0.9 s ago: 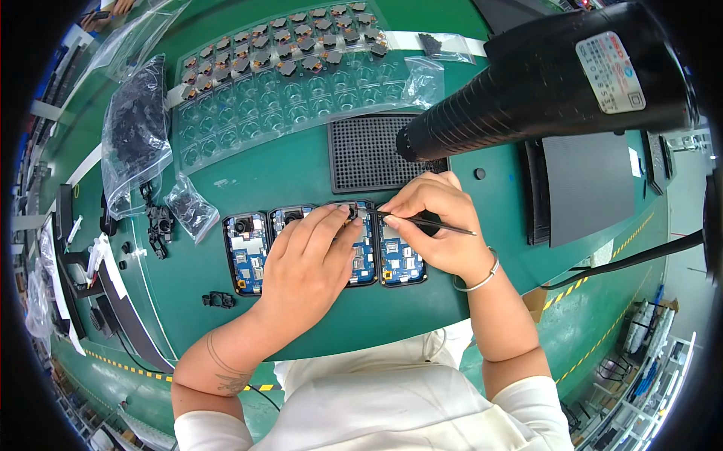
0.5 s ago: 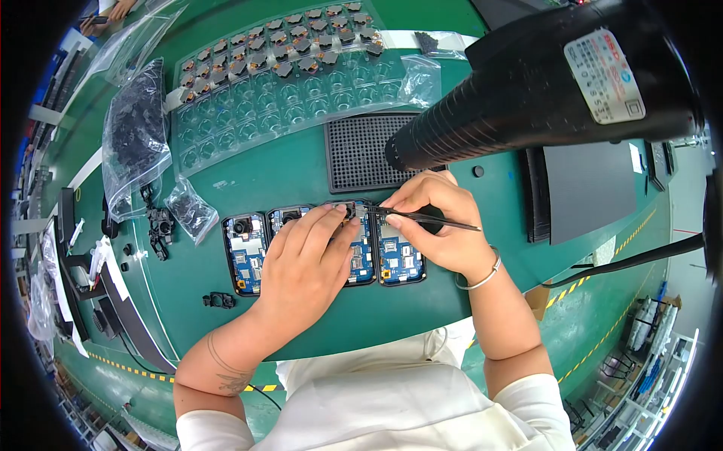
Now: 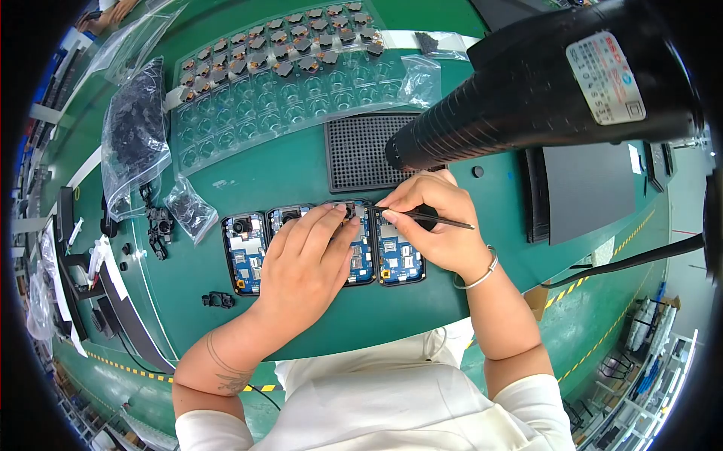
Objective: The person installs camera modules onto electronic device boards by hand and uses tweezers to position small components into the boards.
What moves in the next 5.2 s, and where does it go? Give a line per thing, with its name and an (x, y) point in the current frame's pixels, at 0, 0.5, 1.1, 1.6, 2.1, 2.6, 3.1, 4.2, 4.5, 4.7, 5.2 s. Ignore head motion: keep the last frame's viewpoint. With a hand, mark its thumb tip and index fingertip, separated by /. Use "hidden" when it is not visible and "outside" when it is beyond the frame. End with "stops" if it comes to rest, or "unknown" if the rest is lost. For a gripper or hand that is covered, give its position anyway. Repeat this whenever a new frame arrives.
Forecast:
black tweezers: (423, 216) (455, 205) (517, 166) (476, 208) (478, 206) (473, 209) (474, 205) (471, 206) (478, 204) (477, 204) (473, 205)
left hand: (342, 254)/(355, 224) (341, 253)/(351, 224) (414, 293)/(423, 284) (394, 260)/(401, 225) (393, 259)/(402, 222) (391, 258)/(410, 223) stops
right hand: (390, 217)/(400, 214) (423, 210)/(439, 200) (482, 156)/(493, 153) (438, 219)/(452, 209) (437, 213)/(447, 208) (435, 215)/(445, 208) (438, 210)/(447, 203) (432, 211)/(440, 207) (441, 209)/(449, 202) (438, 211)/(446, 204) (434, 210)/(439, 205)

